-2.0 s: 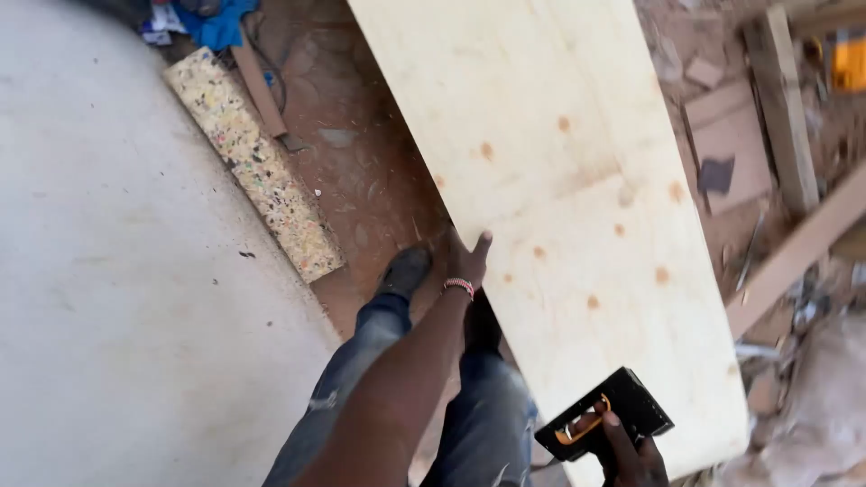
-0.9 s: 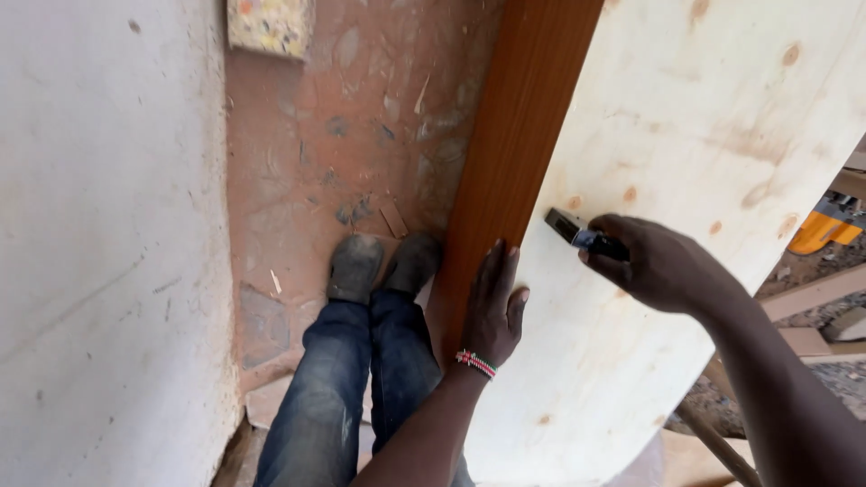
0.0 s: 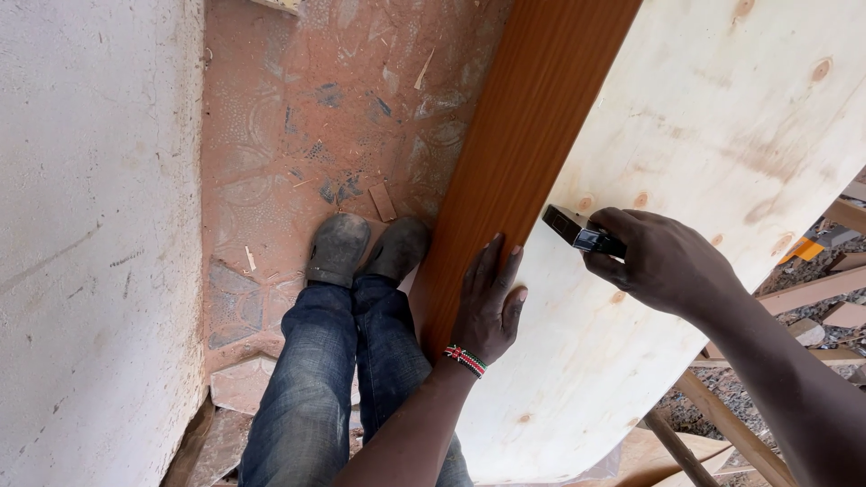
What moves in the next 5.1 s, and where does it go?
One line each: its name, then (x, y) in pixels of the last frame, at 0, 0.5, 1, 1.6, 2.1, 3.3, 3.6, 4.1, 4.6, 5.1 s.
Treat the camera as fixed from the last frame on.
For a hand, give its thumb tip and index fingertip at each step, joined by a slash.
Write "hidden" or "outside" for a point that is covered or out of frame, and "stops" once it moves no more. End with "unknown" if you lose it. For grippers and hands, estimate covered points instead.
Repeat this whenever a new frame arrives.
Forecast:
black staple gun: (582, 234) (585, 237) (595, 239) (608, 241) hidden (531, 346) (509, 352) (510, 363) (512, 362) (513, 354)
left hand: (524, 291)/(517, 247) (582, 217)/(538, 175) (623, 145)/(580, 125) (618, 137)/(582, 121) (615, 138)/(578, 125) (496, 359)/(484, 327) (500, 389)/(469, 342) (486, 399)/(468, 359) (463, 442)/(430, 405) (446, 448)/(429, 415)
right hand: (594, 257)/(594, 231) (593, 259)/(594, 238) (595, 256)/(601, 244) (581, 258)/(597, 237) (599, 251)/(599, 255) (539, 362)/(551, 357) (517, 367)/(534, 366) (520, 375)/(532, 375) (526, 374)/(534, 371) (532, 368)/(536, 359)

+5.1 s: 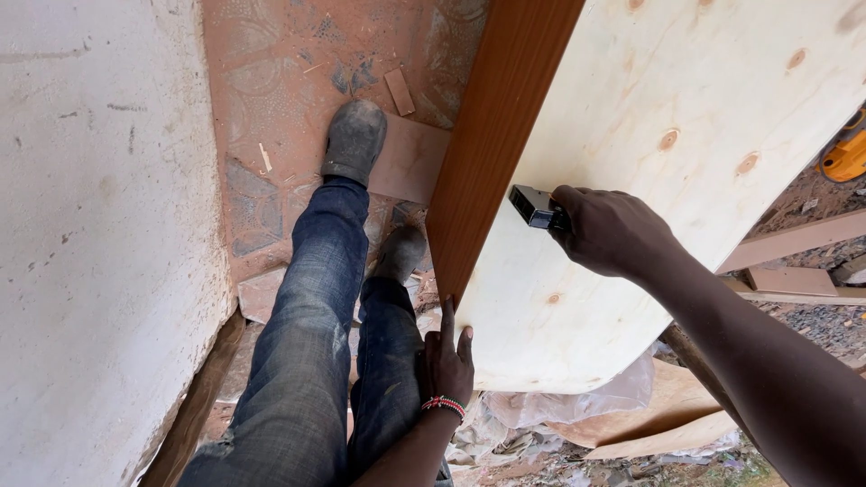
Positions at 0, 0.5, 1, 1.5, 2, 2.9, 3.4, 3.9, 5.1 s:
left hand: (467, 328)/(448, 298) (465, 328)/(451, 298) (464, 328)/(451, 298) (464, 328)/(451, 299) (512, 232)/(497, 191) (531, 255)/(476, 198) (477, 318)/(449, 285) stops

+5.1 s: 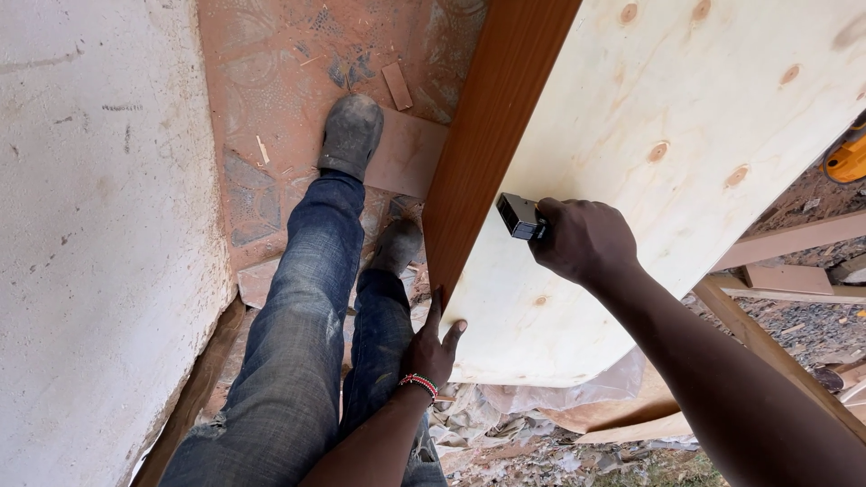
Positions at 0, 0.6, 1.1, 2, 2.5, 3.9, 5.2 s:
black staple gun: (524, 218) (525, 220) (527, 220) (526, 219) (524, 222) (469, 325) hidden
left hand: (463, 319)/(439, 286) (464, 318)/(441, 284) (465, 320)/(442, 287) (464, 320)/(441, 286) (463, 321)/(439, 287) (448, 330)/(443, 302) (477, 283)/(460, 269)
right hand: (539, 243)/(548, 231) (540, 244)/(554, 231) (546, 239)/(558, 226) (550, 240)/(554, 216) (544, 245)/(548, 233) (481, 344)/(486, 334) (483, 337)/(496, 321)

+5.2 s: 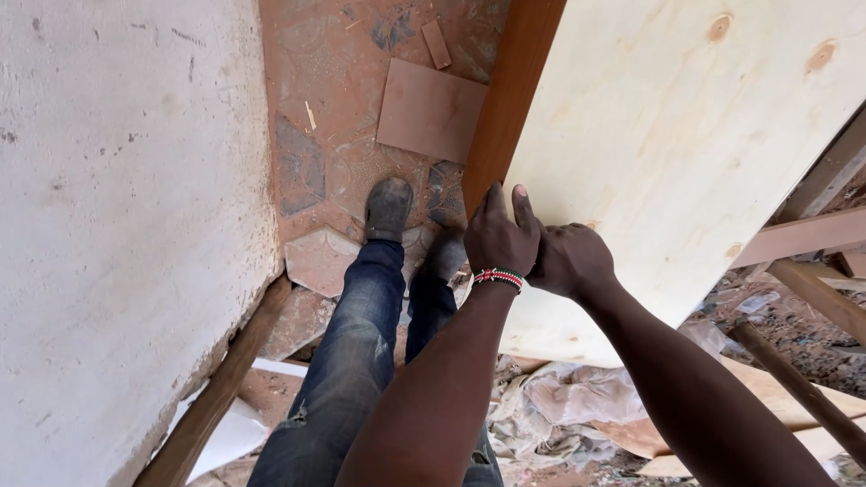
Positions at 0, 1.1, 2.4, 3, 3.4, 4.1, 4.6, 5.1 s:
black staple gun: hidden (512, 250) (498, 278) hidden hidden hidden (524, 257) (532, 189)
left hand: (520, 188)/(501, 185) (492, 257)/(481, 261) (483, 271)/(489, 268) (504, 239)/(473, 230) (493, 225)/(475, 226) (497, 222)/(487, 228) (513, 188)/(503, 151) (497, 185)/(503, 151)
right hand: (528, 265)/(542, 250) (518, 267)/(529, 248) (503, 292)/(510, 279) (534, 290)/(535, 291) (523, 286)/(528, 289) (512, 293)/(522, 272) (524, 272)/(532, 254) (539, 205)/(545, 185)

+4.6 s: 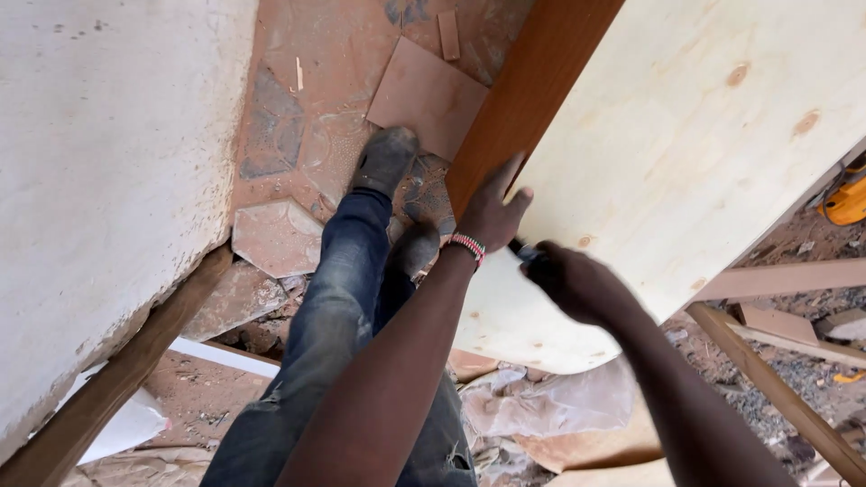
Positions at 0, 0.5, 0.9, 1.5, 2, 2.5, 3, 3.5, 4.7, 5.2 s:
black staple gun: (529, 256) (552, 188) (570, 195) hidden hidden (640, 101) (655, 37) hidden hidden (659, 49)
left hand: (528, 186)/(520, 148) (512, 180)/(526, 146) (574, 108)/(544, 128) (577, 125)/(551, 114) (574, 125)/(546, 113) (590, 73)/(582, 49) (592, 65)/(611, 0) outside outside outside
right hand: (531, 270)/(534, 255) (560, 204)/(563, 187) (567, 212)/(570, 200) (567, 202)/(582, 198) (560, 209)/(579, 197) (644, 125)/(649, 126) (655, 52)/(672, 72) (666, 56)/(690, 85) (661, 73)/(676, 89) (678, 54)/(669, 72)

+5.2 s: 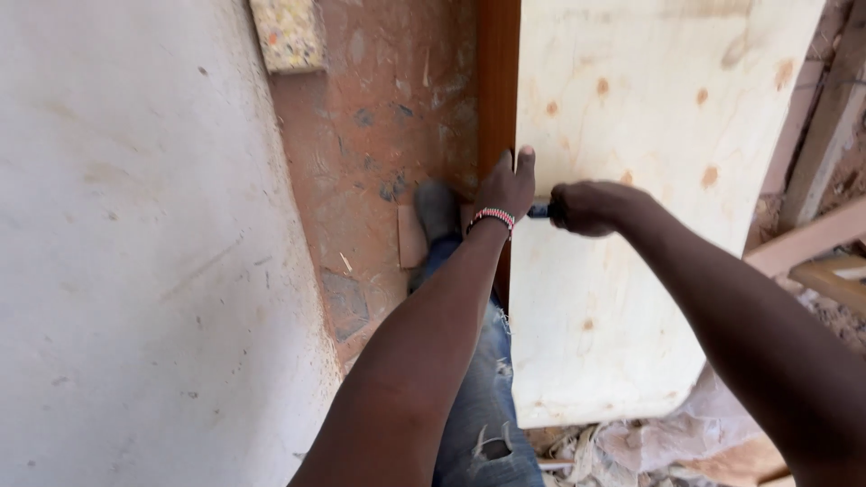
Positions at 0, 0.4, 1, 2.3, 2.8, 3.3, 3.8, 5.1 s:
black staple gun: (545, 211) (543, 231) outside hidden hidden outside hidden outside
left hand: (525, 141)/(506, 150) (536, 114)/(511, 144) outside outside outside outside outside outside
right hand: (555, 218)/(564, 214) (549, 233)/(557, 233) outside outside outside outside outside outside

